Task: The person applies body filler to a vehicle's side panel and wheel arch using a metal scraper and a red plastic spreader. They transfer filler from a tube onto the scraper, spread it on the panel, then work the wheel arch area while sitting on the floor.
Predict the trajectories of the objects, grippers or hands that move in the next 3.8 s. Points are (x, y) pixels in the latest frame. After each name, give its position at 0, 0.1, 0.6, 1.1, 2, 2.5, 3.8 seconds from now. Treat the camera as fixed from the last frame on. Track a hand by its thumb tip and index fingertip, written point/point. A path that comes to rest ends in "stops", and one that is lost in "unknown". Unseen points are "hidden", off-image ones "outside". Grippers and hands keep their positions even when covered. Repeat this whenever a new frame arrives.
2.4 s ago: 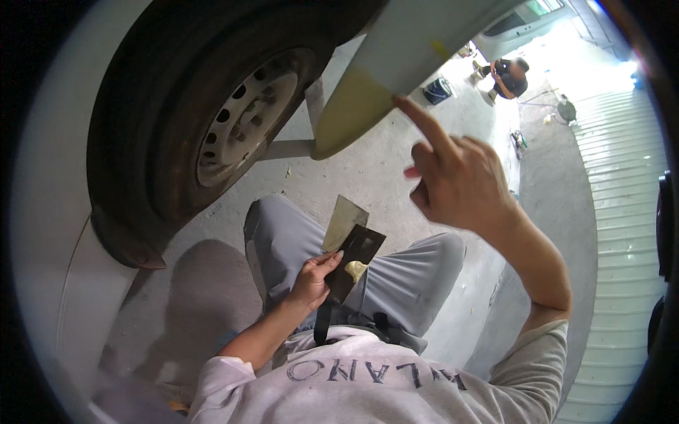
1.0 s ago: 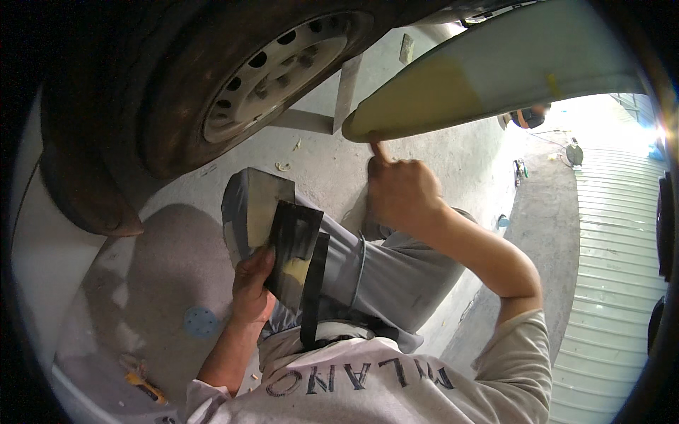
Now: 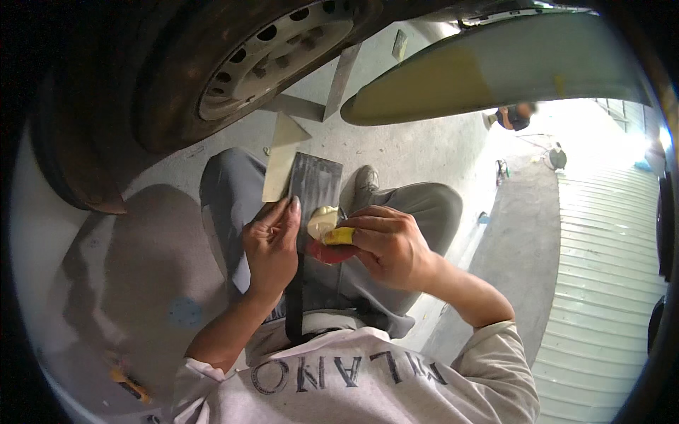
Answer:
pair of metal scrapers with filler: (310, 193) (289, 178) (306, 174) stops
red plastic spreader: (331, 251) (362, 222) (349, 106) (362, 107) (401, 105) (437, 114) (320, 215)
left hand: (292, 203)/(299, 206) (273, 188)/(284, 192) (292, 180)/(300, 178) (288, 183)/(294, 188) (285, 184)/(293, 189) (284, 183)/(291, 185) (287, 192)/(293, 190)
right hand: (355, 249)/(340, 234) (373, 234)/(359, 219) (360, 109)/(364, 87) (374, 114)/(378, 80) (422, 102)/(422, 84) (454, 108)/(454, 97) (338, 217)/(326, 203)

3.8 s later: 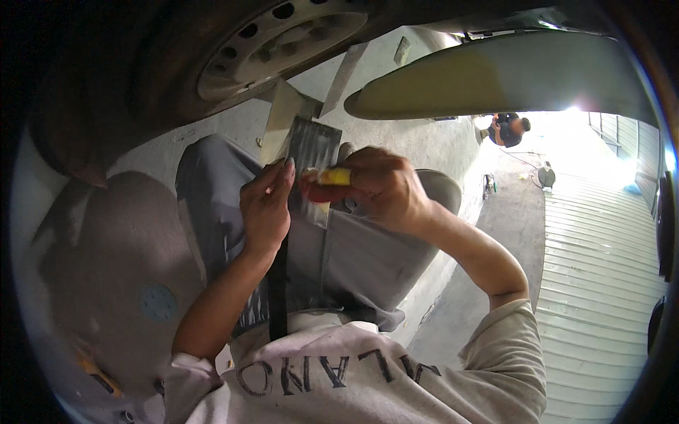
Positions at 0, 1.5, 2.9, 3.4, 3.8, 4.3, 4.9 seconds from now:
pair of metal scrapers with filler: (308, 157) (280, 144) stops
red plastic spreader: (325, 191) (344, 89) (366, 130) (382, 147) (405, 144) (429, 122) (427, 156)
left hand: (291, 168)/(296, 168) (264, 145)/(271, 145) stops
right hand: (341, 195)/(332, 179) (360, 93)/(368, 83) (368, 169)/(358, 156) (385, 172)/(376, 164) (402, 169)/(398, 163) (420, 153)/(423, 145) (419, 176)/(424, 179)

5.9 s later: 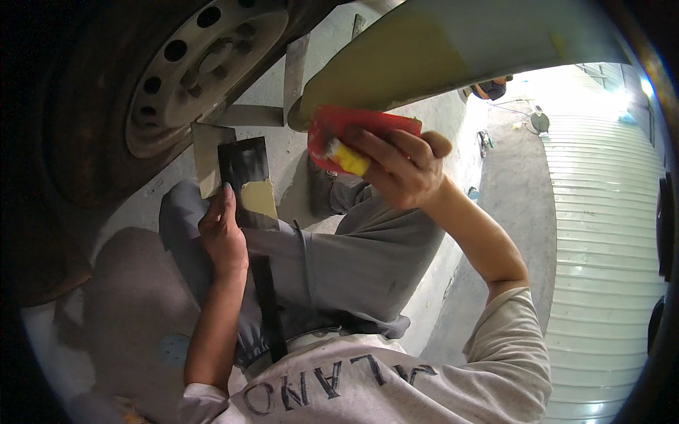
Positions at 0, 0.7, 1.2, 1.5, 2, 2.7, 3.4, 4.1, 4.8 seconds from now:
pair of metal scrapers with filler: (242, 178) (275, 172) (294, 121) (277, 106) (256, 141) (241, 171) (261, 177) (250, 138) (250, 138)
red plastic spreader: (359, 134) (378, 173) (377, 166) (359, 168) (324, 204) (308, 163) (363, 187) (337, 154) (341, 101)
left hand: (225, 189)/(231, 184) (253, 203)/(265, 184) (267, 168)/(273, 145) (253, 152)/(258, 133) (249, 194)/(250, 175) (225, 197)/(233, 191) (252, 174)/(252, 181) (297, 174)/(311, 157) (324, 84)/(327, 76)
right hand: (364, 169)/(360, 168) (375, 187)/(377, 171) (370, 187)/(370, 167) (359, 185)/(357, 171) (337, 198)/(324, 192) (314, 177)/(300, 162) (375, 195)/(362, 177) (352, 205)/(358, 186) (340, 180)/(342, 172)

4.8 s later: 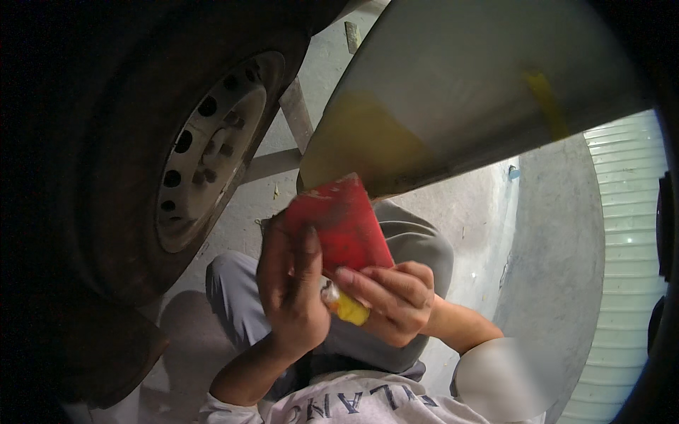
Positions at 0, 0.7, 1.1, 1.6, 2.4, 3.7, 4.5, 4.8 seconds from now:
red plastic spreader: (339, 228) (355, 217) (354, 218) (337, 217) (358, 198) (314, 219) (343, 213) (364, 197)
left hand: (311, 240)/(314, 212) (352, 193)/(340, 178) (355, 181)/(351, 166) (347, 174)/(344, 166) (382, 166)/(372, 155) (321, 183)/(319, 178) (352, 173)/(347, 167) (384, 162)/(372, 155)
right hand: (359, 303)/(359, 295) (416, 284)/(416, 286) (417, 282)/(414, 277) stops

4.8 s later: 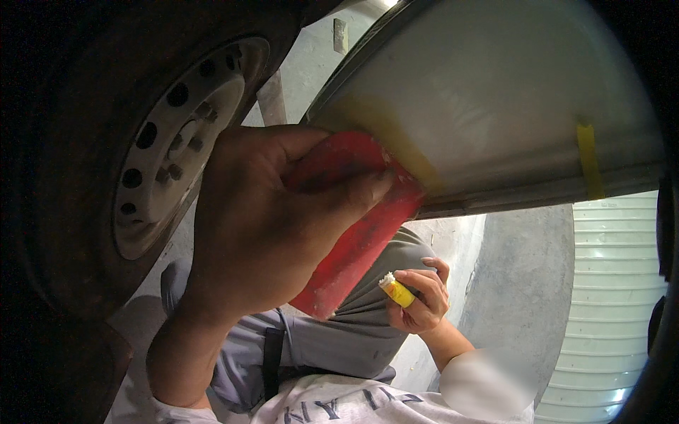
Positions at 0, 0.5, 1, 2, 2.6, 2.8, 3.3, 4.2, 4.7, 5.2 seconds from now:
red plastic spreader: (353, 220) (357, 213) (304, 230) (344, 229) (347, 221) (335, 226) (304, 231) (273, 226) (257, 222) (248, 205)
left hand: (382, 185)/(364, 171) (402, 180)/(379, 163) (330, 194)/(318, 184) (359, 200)/(345, 181) (387, 186)/(370, 170) (370, 194)/(353, 179) (329, 200)/(321, 187) (283, 202)/(280, 193) (271, 200)/(268, 194) (247, 180)/(249, 176)

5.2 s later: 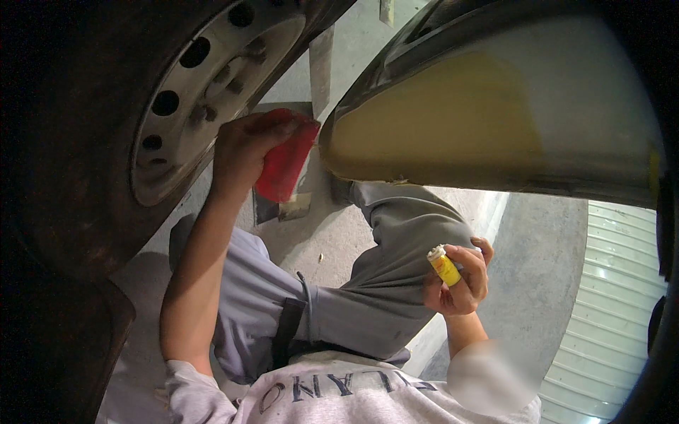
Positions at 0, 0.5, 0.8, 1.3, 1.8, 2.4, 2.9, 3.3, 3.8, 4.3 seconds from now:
red plastic spreader: (285, 155) (292, 184) (312, 177) (288, 177) (283, 151) (283, 154) (285, 138) (286, 163) (316, 178) (315, 202)
left hand: (289, 127)/(289, 124) (291, 154)/(294, 149) (303, 152)/(310, 140) (300, 156)/(308, 148) (306, 139)/(307, 128) (303, 135)/(305, 126) (297, 113)/(298, 110) (284, 133)/(298, 133) (299, 163)/(320, 166) (302, 182)/(317, 198)

